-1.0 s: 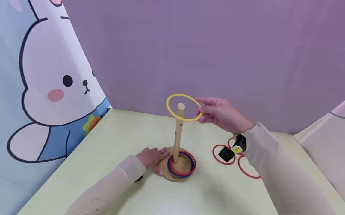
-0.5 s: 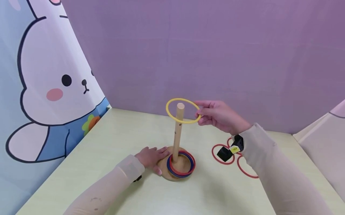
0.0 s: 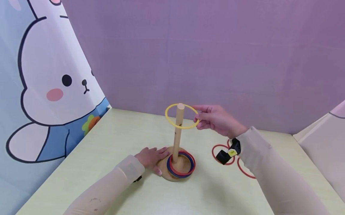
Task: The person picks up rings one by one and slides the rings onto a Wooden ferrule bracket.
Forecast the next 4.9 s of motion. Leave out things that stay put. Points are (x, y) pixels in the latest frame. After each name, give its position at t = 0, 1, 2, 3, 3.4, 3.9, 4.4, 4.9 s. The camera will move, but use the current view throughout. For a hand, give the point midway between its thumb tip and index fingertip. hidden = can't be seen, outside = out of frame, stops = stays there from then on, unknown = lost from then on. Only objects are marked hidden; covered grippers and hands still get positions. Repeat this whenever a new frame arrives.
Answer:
yellow ring: (183, 116) (181, 123) (181, 131) (177, 140) (177, 143) (176, 148) (177, 153) (177, 157)
right hand: (193, 112) (191, 119) (191, 125) (186, 135) (185, 138) (185, 142) (185, 146) (185, 150)

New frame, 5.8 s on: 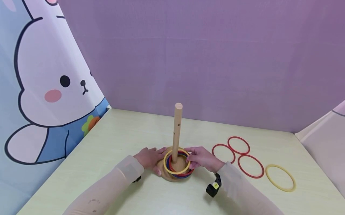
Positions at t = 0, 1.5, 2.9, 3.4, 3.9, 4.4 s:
right hand: (184, 154) (187, 157) (221, 158) (224, 161) stops

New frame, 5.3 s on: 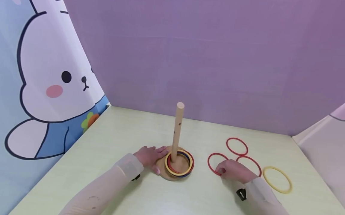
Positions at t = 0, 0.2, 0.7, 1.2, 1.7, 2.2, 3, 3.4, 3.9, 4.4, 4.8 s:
right hand: (221, 177) (219, 181) (218, 176) (222, 168) (223, 162) (224, 163) (225, 165) (224, 166) (224, 165) (222, 164) (221, 158)

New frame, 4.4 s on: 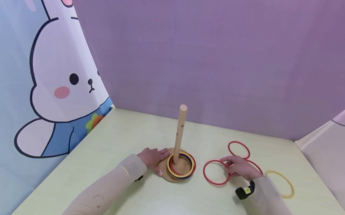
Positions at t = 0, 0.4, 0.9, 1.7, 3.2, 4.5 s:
red ring: (217, 172) (216, 166) (216, 147) (219, 121) (203, 113) (184, 109)
right hand: (223, 168) (223, 161) (225, 143) (232, 117) (216, 109) (198, 106)

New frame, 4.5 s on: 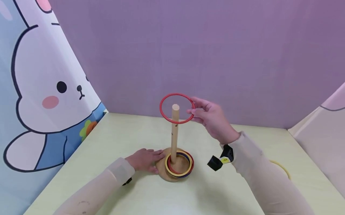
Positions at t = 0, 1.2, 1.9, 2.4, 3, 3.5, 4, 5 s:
red ring: (177, 108) (172, 124) (172, 131) (172, 133) (175, 138) (176, 143) (176, 148) (176, 157)
right hand: (190, 104) (183, 116) (181, 123) (181, 126) (185, 132) (186, 138) (186, 141) (184, 151)

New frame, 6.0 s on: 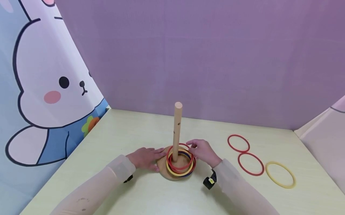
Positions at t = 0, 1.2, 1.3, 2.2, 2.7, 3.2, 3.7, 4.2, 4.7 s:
red ring: (238, 143) (238, 143) (238, 143) (238, 143) (239, 144) (234, 147) (226, 152) (218, 161) (218, 160)
right hand: (187, 148) (201, 147) (206, 146) (230, 148) (230, 150) (229, 154) (223, 162) (219, 170) (225, 162)

